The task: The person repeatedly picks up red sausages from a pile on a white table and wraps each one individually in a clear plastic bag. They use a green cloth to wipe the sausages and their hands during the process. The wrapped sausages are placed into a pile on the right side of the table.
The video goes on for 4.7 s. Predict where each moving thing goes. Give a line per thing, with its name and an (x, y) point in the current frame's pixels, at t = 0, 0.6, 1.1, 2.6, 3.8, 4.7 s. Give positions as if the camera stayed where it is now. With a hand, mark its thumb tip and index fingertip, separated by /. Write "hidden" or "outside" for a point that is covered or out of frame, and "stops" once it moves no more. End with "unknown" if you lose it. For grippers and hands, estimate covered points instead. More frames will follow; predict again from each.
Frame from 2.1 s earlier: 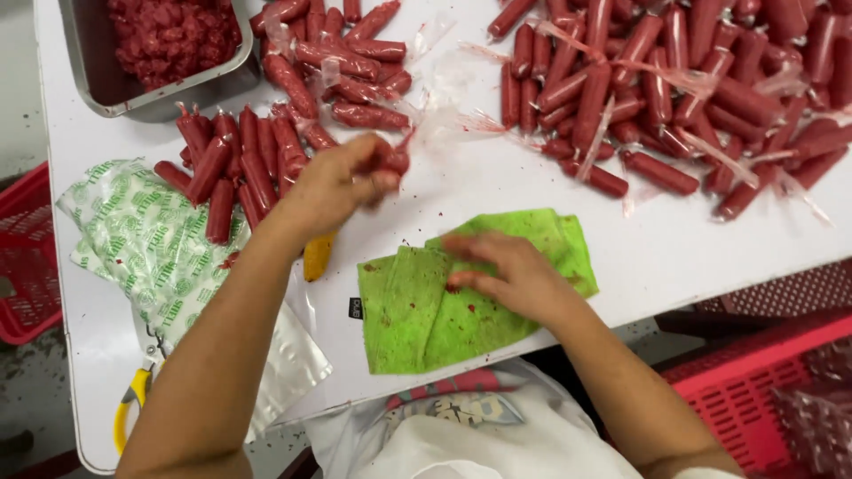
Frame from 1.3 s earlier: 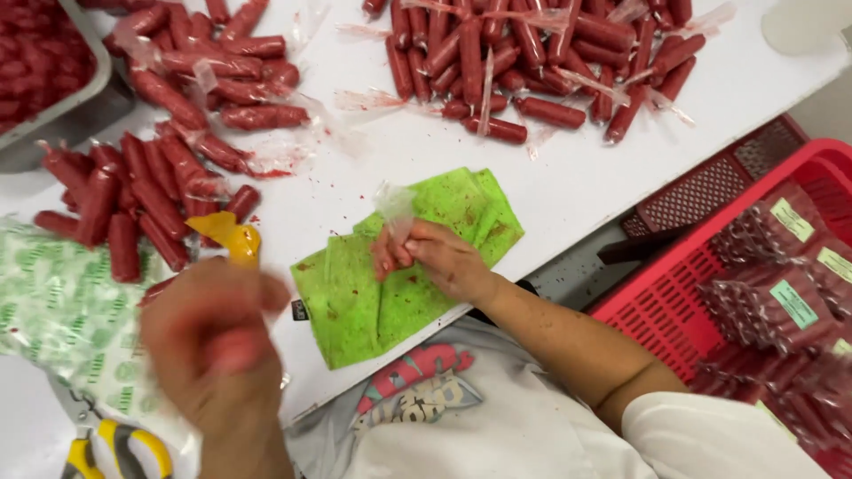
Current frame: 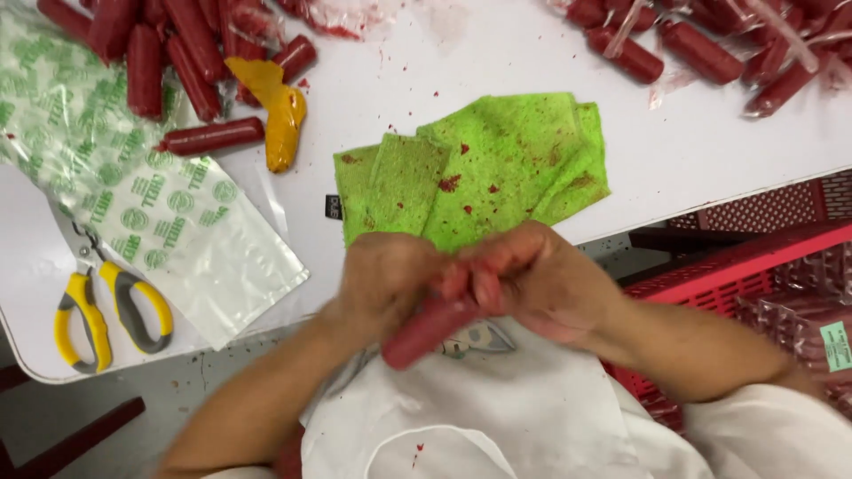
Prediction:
red sausage in clear casing: (429, 329) (442, 205) (458, 186) hidden hidden hidden
red sausage in clear casing: outside outside outside (453, 89) (414, 204) (463, 177)
left hand: (455, 279)/(455, 270) (431, 201)/(439, 205) (489, 215)/(443, 169) outside (452, 188)/(465, 194) (475, 199)/(451, 180)
right hand: (474, 298)/(477, 299) (466, 180)/(462, 207) (458, 183)/(469, 165) (459, 65)/(446, 61) (469, 158)/(465, 161) (472, 197)/(455, 187)

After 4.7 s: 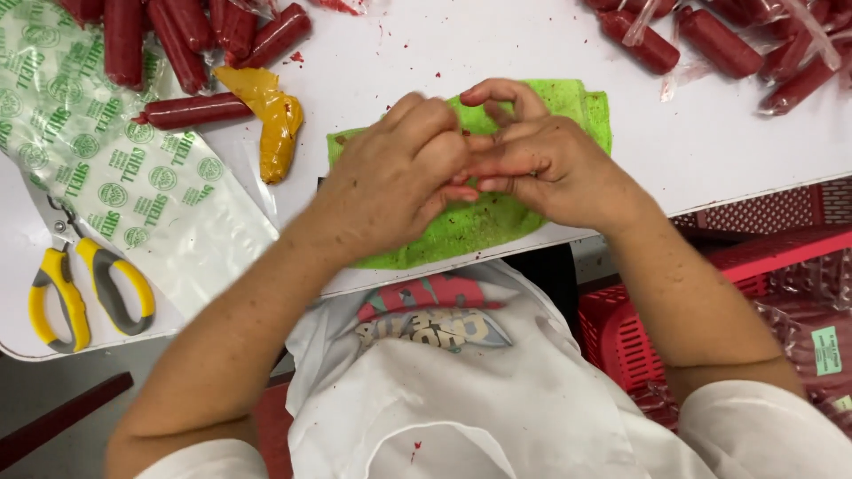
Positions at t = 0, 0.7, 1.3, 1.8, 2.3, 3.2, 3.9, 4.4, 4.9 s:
red sausage in clear casing: (466, 166) (472, 181) outside outside stops
red sausage in clear casing: hidden hidden outside (439, 51) (473, 216) (414, 171) (472, 169) (481, 128) outside
left hand: (477, 191)/(454, 169) (463, 165)/(483, 167) outside outside (359, 245)/(397, 218) (452, 194)/(462, 217) (484, 195)/(455, 175) (487, 124)/(502, 115) (391, 20)/outside
right hand: (475, 187)/(457, 177) (450, 178)/(442, 134) outside outside/(458, 25) (454, 235)/(461, 244) (456, 172)/(457, 175) (479, 185)/(464, 186) (477, 125)/(477, 94) outside

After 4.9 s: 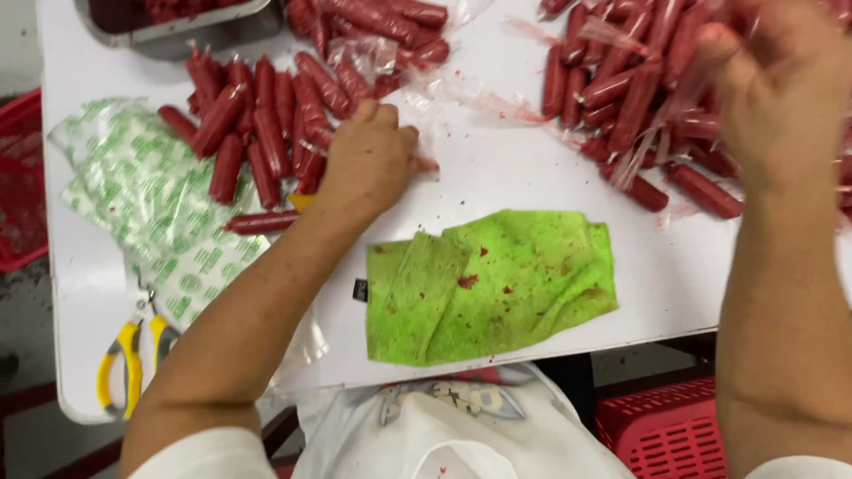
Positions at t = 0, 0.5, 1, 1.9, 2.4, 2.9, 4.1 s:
red sausage in clear casing: (355, 85) (443, 233) (456, 215) (384, 192) stops
red sausage in clear casing: hidden hidden hidden (471, 254) (509, 270) (472, 324) (483, 309)
left hand: (427, 164)/(412, 138) (463, 191)/(449, 182) (456, 200)/(431, 124) (494, 269)/(485, 270) (539, 270)/(549, 277) (392, 339)/(430, 335) (498, 348)/(481, 288)
right hand: (685, 32)/(697, 38) (451, 211)/(431, 191) (501, 166)/(486, 128) (672, 209)/(706, 141) (510, 282)/(500, 286) (456, 343)/(460, 335) (491, 306)/(480, 315)

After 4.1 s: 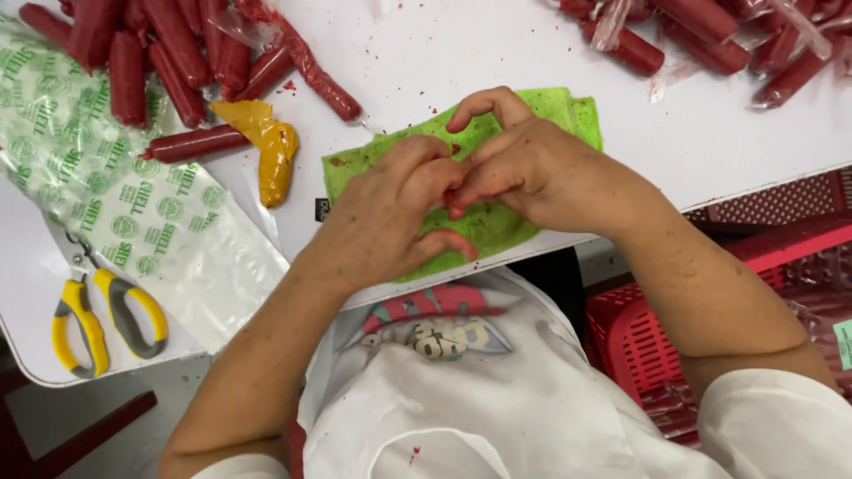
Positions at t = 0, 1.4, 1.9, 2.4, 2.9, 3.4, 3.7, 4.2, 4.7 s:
red sausage in clear casing: (330, 90) (330, 90) (357, 57) (422, 205) (411, 255) (444, 194) (447, 182) (452, 190) outside
red sausage in clear casing: (455, 200) outside hidden hidden hidden hidden hidden hidden hidden
left hand: (477, 240)/(451, 176) outside outside/(340, 53) (410, 285)/(423, 296) (434, 236)/(441, 247) (450, 208)/(422, 180) (459, 202)/(425, 192) (460, 131)/(475, 137) outside
right hand: (465, 194)/(453, 206) outside (372, 63)/(394, 109) (410, 283)/(410, 277) (442, 233)/(443, 234) (447, 201)/(437, 208) (447, 181)/(435, 167) (469, 169)/(457, 161) outside

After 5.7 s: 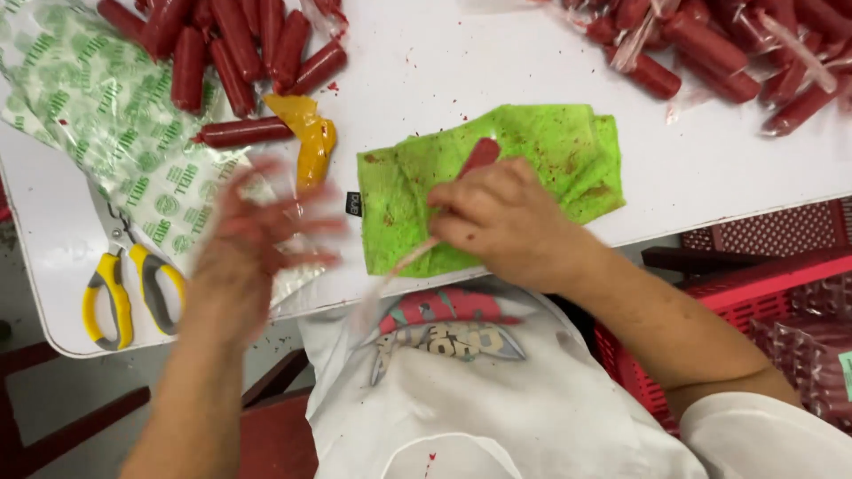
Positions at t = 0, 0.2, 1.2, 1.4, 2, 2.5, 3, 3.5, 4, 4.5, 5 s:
red sausage in clear casing: (474, 168) (434, 209) (423, 204) (430, 142) (463, 184) (494, 192) outside hidden hidden hidden hidden
red sausage in clear casing: hidden hidden hidden hidden hidden hidden outside (501, 131) (510, 196) (544, 328) (451, 152)
left hand: (314, 229)/(322, 207) (411, 280)/(428, 288) (478, 220)/(485, 225) (444, 182)/(449, 195) (480, 235)/(441, 220) (485, 170)/(499, 170) outside (533, 11)/(526, 34) (384, 215)/(407, 198) (465, 315)/(475, 303) (494, 185)/(498, 208)
right hand: (442, 219)/(434, 232) (419, 281)/(419, 273) (484, 187)/(491, 187) (485, 165)/(468, 184) (462, 194)/(459, 174) (468, 185)/(476, 180) outside (518, 90)/(491, 141) (468, 228)/(481, 219) (542, 336)/(524, 342) (491, 173)/(484, 174)

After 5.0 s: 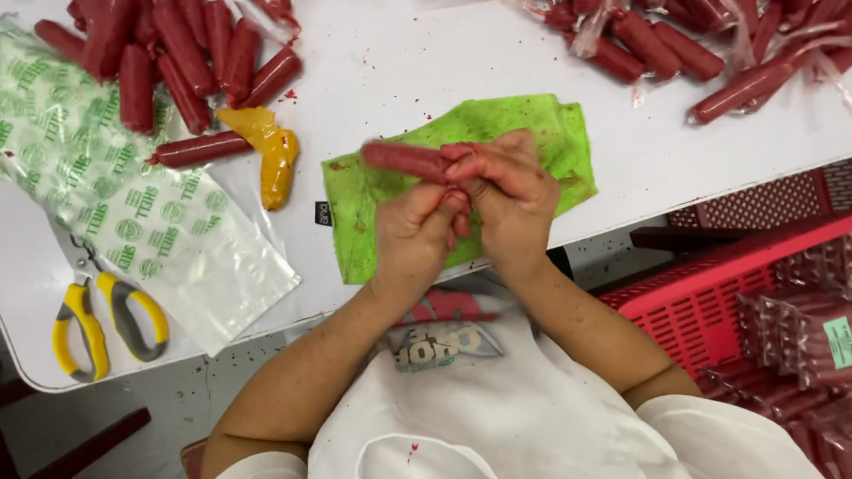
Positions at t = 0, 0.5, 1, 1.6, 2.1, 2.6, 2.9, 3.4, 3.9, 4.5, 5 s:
red sausage in clear casing: (410, 161) (446, 208) (477, 163) outside hidden hidden hidden hidden hidden hidden hidden
red sausage in clear casing: hidden hidden hidden outside (400, 132) (368, 177) (320, 206) (206, 169) (122, 187) (251, 206) (410, 241)
left hand: (460, 190)/(466, 212) (477, 261)/(443, 200) (464, 154)/(475, 149) outside (367, 142)/(380, 124) (349, 187)/(364, 170) (372, 252)/(353, 151) (225, 205)/(258, 121) (133, 178)/(140, 162) (250, 209)/(267, 213) (398, 277)/(412, 278)
right hand: (449, 181)/(444, 182) (453, 211)/(447, 226) (456, 165)/(476, 143) outside (426, 141)/(422, 73) (449, 135)/(410, 140) (331, 177)/(341, 192) (225, 152)/(235, 150) outside (346, 167)/(365, 176) (435, 269)/(420, 284)

